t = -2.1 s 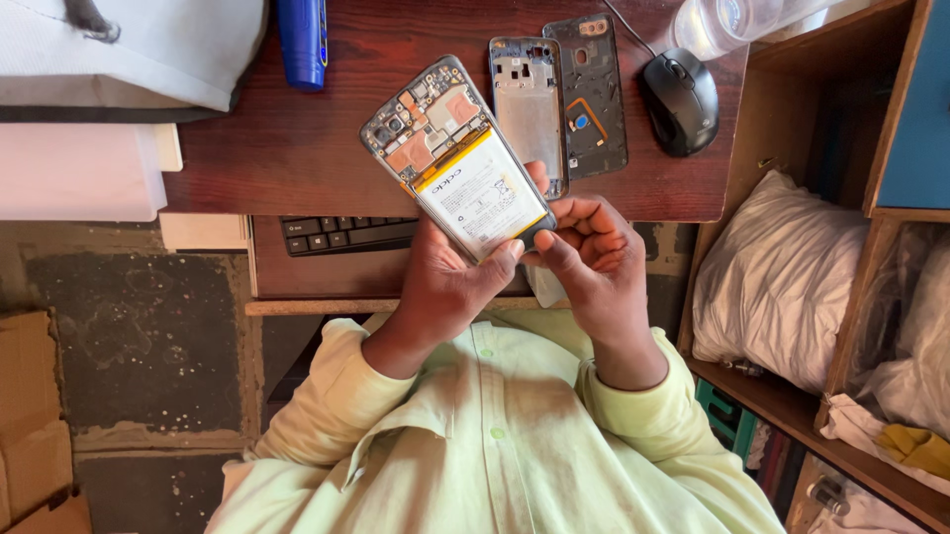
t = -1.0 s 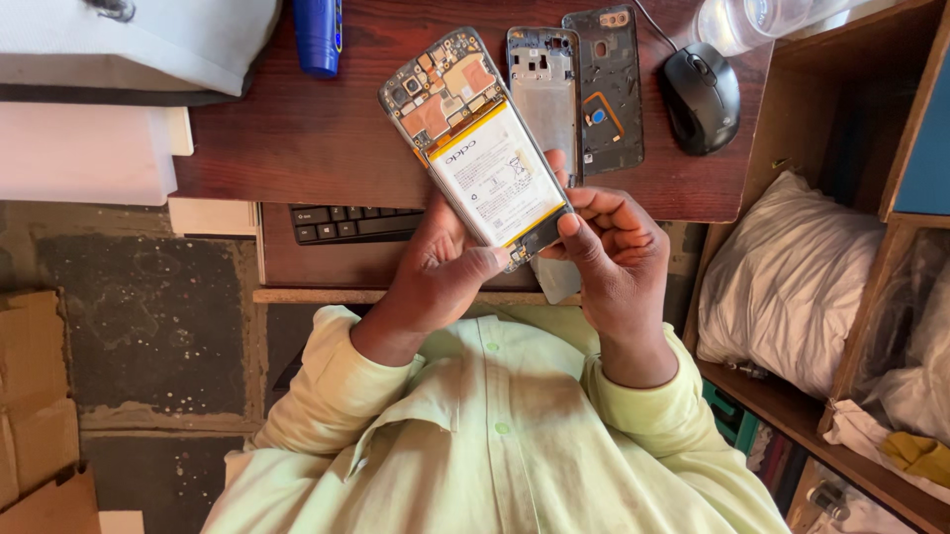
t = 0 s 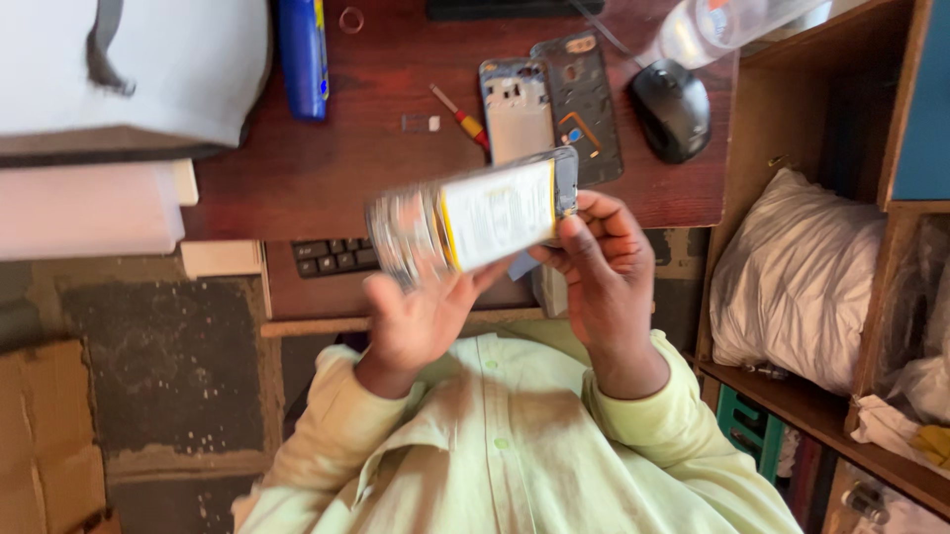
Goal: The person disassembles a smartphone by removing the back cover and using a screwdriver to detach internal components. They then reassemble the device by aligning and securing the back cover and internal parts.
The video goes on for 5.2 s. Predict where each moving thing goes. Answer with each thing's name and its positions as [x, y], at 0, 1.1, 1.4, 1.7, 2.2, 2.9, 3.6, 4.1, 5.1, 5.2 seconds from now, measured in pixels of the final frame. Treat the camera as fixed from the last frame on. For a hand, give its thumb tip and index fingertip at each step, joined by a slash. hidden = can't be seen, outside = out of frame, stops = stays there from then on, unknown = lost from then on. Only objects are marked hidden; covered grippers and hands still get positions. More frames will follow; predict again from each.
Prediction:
smartphone with exposed battery and circuit board: [475, 217] [519, 296] [520, 293] [520, 293] [517, 299] [526, 290] [531, 290] [529, 293] [522, 307] [522, 307]
left hand: [368, 286]/[432, 192] [529, 265]/[533, 247] [530, 269]/[531, 246] [529, 269]/[531, 248] [531, 273]/[534, 246] [537, 284]/[536, 255] [540, 290]/[532, 267] [539, 294]/[529, 286] [505, 271]/[520, 272] [507, 270]/[519, 274]
right hand: [572, 223]/[568, 201] [566, 262]/[583, 224] [556, 259]/[582, 222] [557, 258]/[578, 225] [549, 257]/[571, 226] [561, 268]/[583, 236] [569, 284]/[592, 254] [558, 285]/[588, 255] [588, 273]/[592, 238] [587, 273]/[591, 237]

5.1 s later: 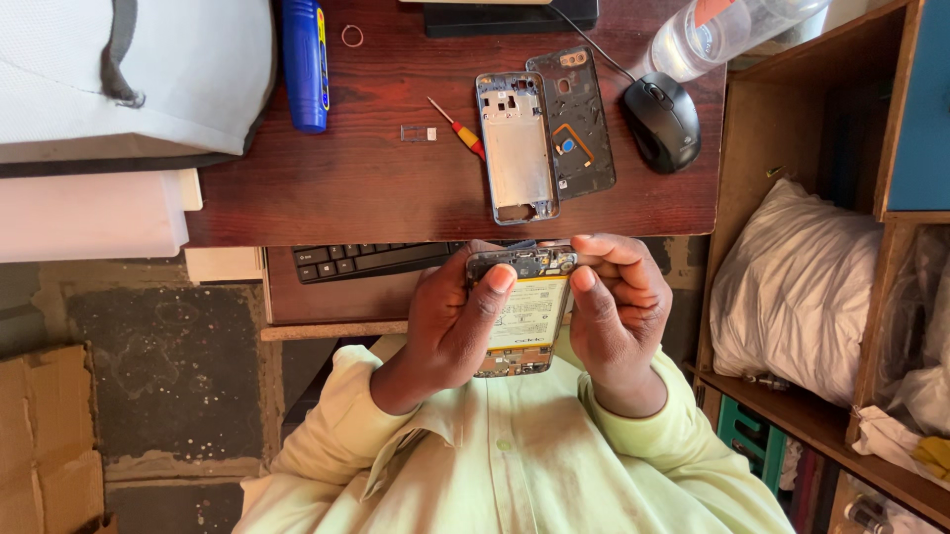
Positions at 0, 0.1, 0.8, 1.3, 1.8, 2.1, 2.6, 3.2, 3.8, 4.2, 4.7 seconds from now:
smartphone with exposed battery and circuit board: [520, 310] [520, 310] [518, 293] [509, 272] [489, 263] [488, 259] [490, 258] [496, 270] [491, 274] [481, 282] [479, 282]
left hand: [503, 274]/[518, 275] [504, 273]/[517, 277] [508, 277]/[519, 263] [440, 247]/[494, 201] [473, 234]/[503, 211] [470, 238]/[500, 207] [475, 238]/[501, 205] [478, 246]/[509, 211] [494, 282]/[507, 224] [486, 295]/[477, 250] [497, 303]/[475, 257]
right hand: [585, 278]/[588, 243] [584, 277]/[588, 242] [549, 300]/[565, 247] [520, 302]/[519, 321] [536, 271]/[526, 267] [533, 270]/[525, 271] [532, 271]/[528, 272] [538, 288]/[525, 279] [533, 296]/[526, 292] [524, 309]/[522, 307] [525, 309]/[526, 311]

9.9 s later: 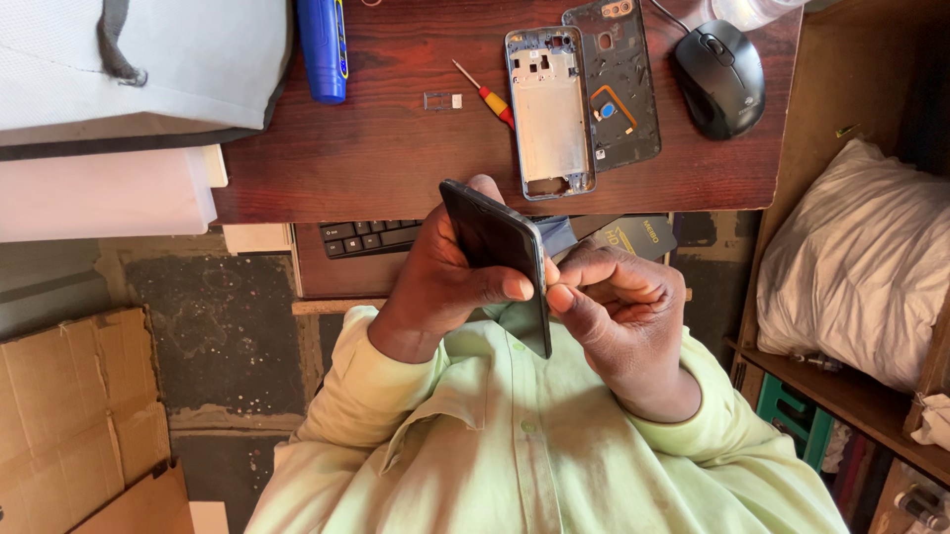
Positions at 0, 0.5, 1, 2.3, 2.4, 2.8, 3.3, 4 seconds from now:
left hand: [527, 293]/[503, 239] [524, 293]/[509, 239] [528, 292]/[508, 241] [522, 290]/[507, 236] [522, 290]/[507, 236] [524, 288]/[507, 235] [524, 289]/[504, 233] [524, 271]/[521, 216]

